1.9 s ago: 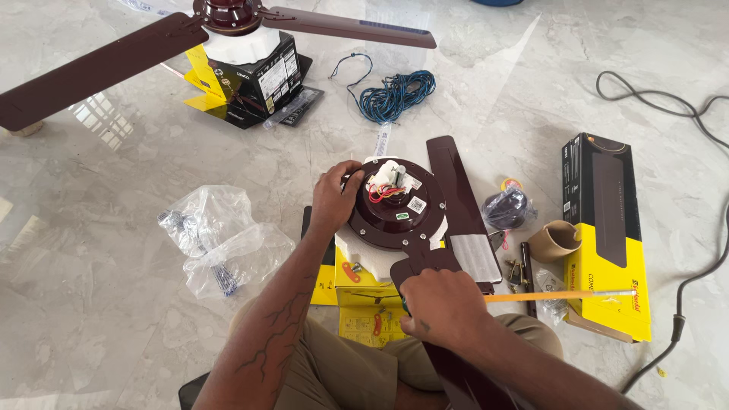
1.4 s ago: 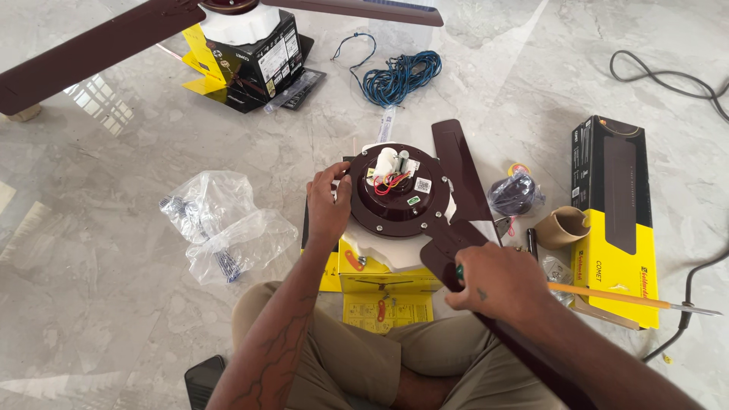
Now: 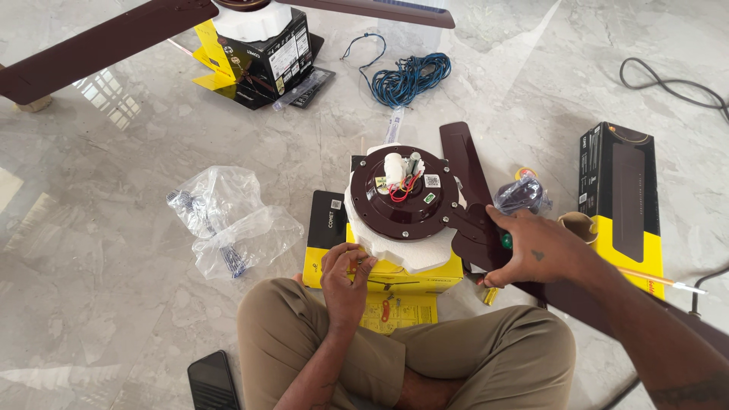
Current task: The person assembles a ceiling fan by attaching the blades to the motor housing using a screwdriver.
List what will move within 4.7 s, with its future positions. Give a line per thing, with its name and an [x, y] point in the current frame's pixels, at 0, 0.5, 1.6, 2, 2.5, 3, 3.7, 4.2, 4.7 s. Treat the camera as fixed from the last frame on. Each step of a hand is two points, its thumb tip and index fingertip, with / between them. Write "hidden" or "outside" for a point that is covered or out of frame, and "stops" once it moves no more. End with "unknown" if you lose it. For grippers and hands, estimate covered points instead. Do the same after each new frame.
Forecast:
screwdriver with green handle and yellow shaft: [624, 271] [627, 202] [508, 282] [487, 287] [472, 292] [457, 293] [510, 275] [434, 305] [430, 311]
left hand: [375, 260]/[365, 256] [377, 258]/[366, 251] [337, 211]/[337, 207] [355, 171]/[359, 159] [362, 178]/[351, 156] [364, 183]/[347, 162] [347, 193]/[338, 178] [358, 275]/[350, 254] [341, 262]/[343, 257]
right hand: [491, 288]/[493, 205] [519, 241]/[474, 170] [438, 213]/[447, 219] [432, 220]/[442, 205] [423, 242]/[444, 196] [431, 226]/[451, 191] [550, 190]/[533, 194] [362, 277]/[355, 249] [368, 290]/[355, 255]

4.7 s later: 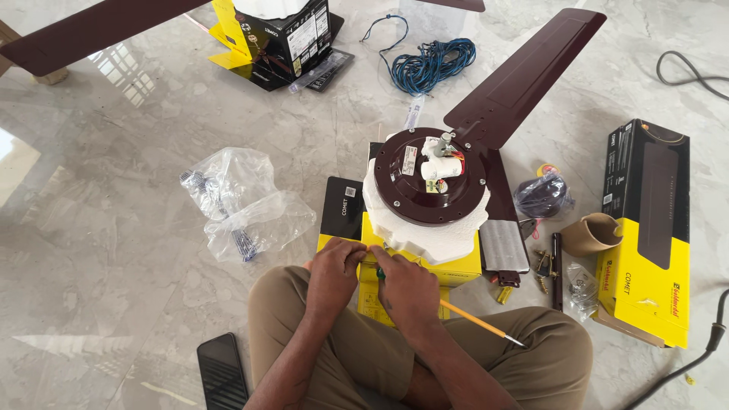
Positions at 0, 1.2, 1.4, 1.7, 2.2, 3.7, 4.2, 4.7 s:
screwdriver with green handle and yellow shaft: [450, 306] [530, 304] [537, 277] [525, 268] [545, 270] [659, 285] [661, 288] [672, 298]
maroon fan blade: [497, 194] [497, 194] [497, 194] [497, 194] [497, 194] [497, 194] [504, 172] [503, 177]
white foam wrap sheet: [503, 245] [503, 245] [503, 245] [503, 245] [503, 245] [503, 245] [553, 199] [529, 213]
small silver screw: hidden hidden [500, 199] [478, 201] [516, 191] [692, 223] [696, 233] [709, 247]
left hand: [361, 251]/[362, 246] [441, 207]/[436, 207] [441, 203]/[436, 201] [452, 223]/[452, 208] [447, 215]/[442, 205] [490, 256]/[478, 268] [490, 261]/[453, 248] [478, 247]/[455, 251]
right hand: [386, 281]/[375, 245] [481, 225]/[488, 214] [503, 205]/[506, 194] [483, 206]/[483, 196] [527, 201]/[526, 189] [699, 230]/[702, 221] [709, 243]/[707, 230] [724, 258]/[718, 246]

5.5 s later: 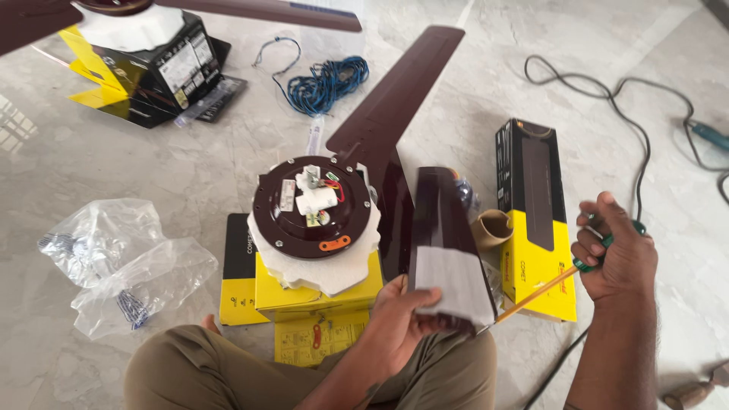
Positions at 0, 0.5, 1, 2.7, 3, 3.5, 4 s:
screwdriver with green handle and yellow shaft: [556, 280] [477, 286] [444, 320] [438, 339] [440, 364] [487, 337] [544, 303]
maroon fan blade: [445, 239] [476, 178] [532, 225] [501, 309] [483, 355] [429, 375] outside
white foam wrap sheet: [452, 285] [408, 266] [401, 272] [66, 341] stops
left hand: [433, 290]/[427, 284] [378, 279]/[343, 264] [391, 331]/[366, 238] [348, 312]/[352, 283] [415, 266]/[425, 267] [363, 252]/[389, 253] [383, 299]/[400, 301]
right hand: [606, 199]/[589, 209] [515, 184]/[478, 194] [473, 233]/[486, 235] [533, 287]/[528, 300] [522, 324]/[513, 309] [466, 353]/[468, 332] [491, 320]/[495, 299]

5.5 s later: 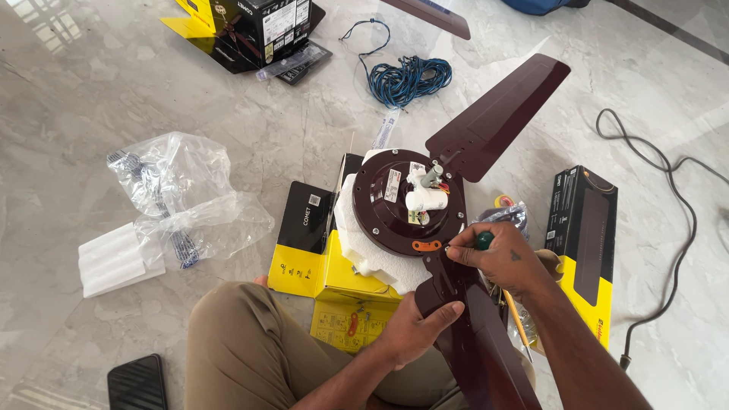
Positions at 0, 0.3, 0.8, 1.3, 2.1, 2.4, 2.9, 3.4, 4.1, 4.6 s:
screwdriver with green handle and yellow shaft: [509, 300] [506, 291] [505, 293] [505, 291] [502, 289] [500, 288] [500, 289] [485, 245] [471, 266] [527, 317]
maroon fan blade: [476, 339] [474, 331] [470, 330] [469, 328] [475, 333] [477, 332] [477, 334] [475, 333] [459, 343] [462, 353]
left hand: [458, 306]/[457, 307] [457, 299]/[452, 310] [456, 297]/[455, 310] [456, 299]/[455, 306] [467, 301]/[457, 313] [468, 301]/[459, 319] [467, 302]/[457, 323] [460, 301]/[452, 301] [447, 317]/[456, 311] [451, 314]/[460, 322]

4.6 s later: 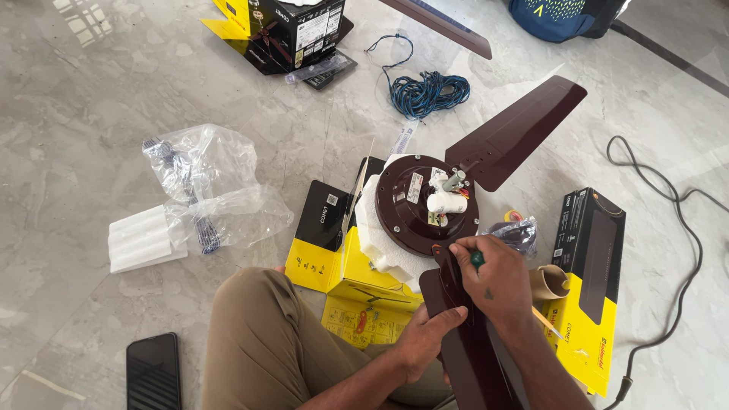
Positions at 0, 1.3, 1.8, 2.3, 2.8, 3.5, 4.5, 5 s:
screwdriver with green handle and yellow shaft: [535, 312] [543, 310] [492, 257] stops

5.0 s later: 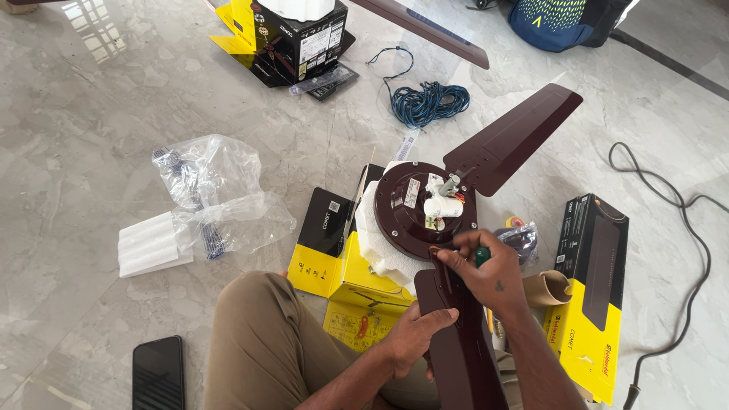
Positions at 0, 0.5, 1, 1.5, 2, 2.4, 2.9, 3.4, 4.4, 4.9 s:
screwdriver with green handle and yellow shaft: [483, 259] [483, 260] [487, 263] [483, 264] [494, 317] [484, 309] [495, 318] [506, 316] [498, 313] [470, 260]
right hand: [444, 255]/[456, 248] [448, 250]/[454, 249] [453, 252]/[457, 247] [452, 255]/[451, 244] [444, 250]/[453, 245] [446, 253]/[452, 246] [448, 253]/[451, 245] [446, 254]/[438, 247] [444, 258]/[446, 247] [445, 255]/[438, 247]

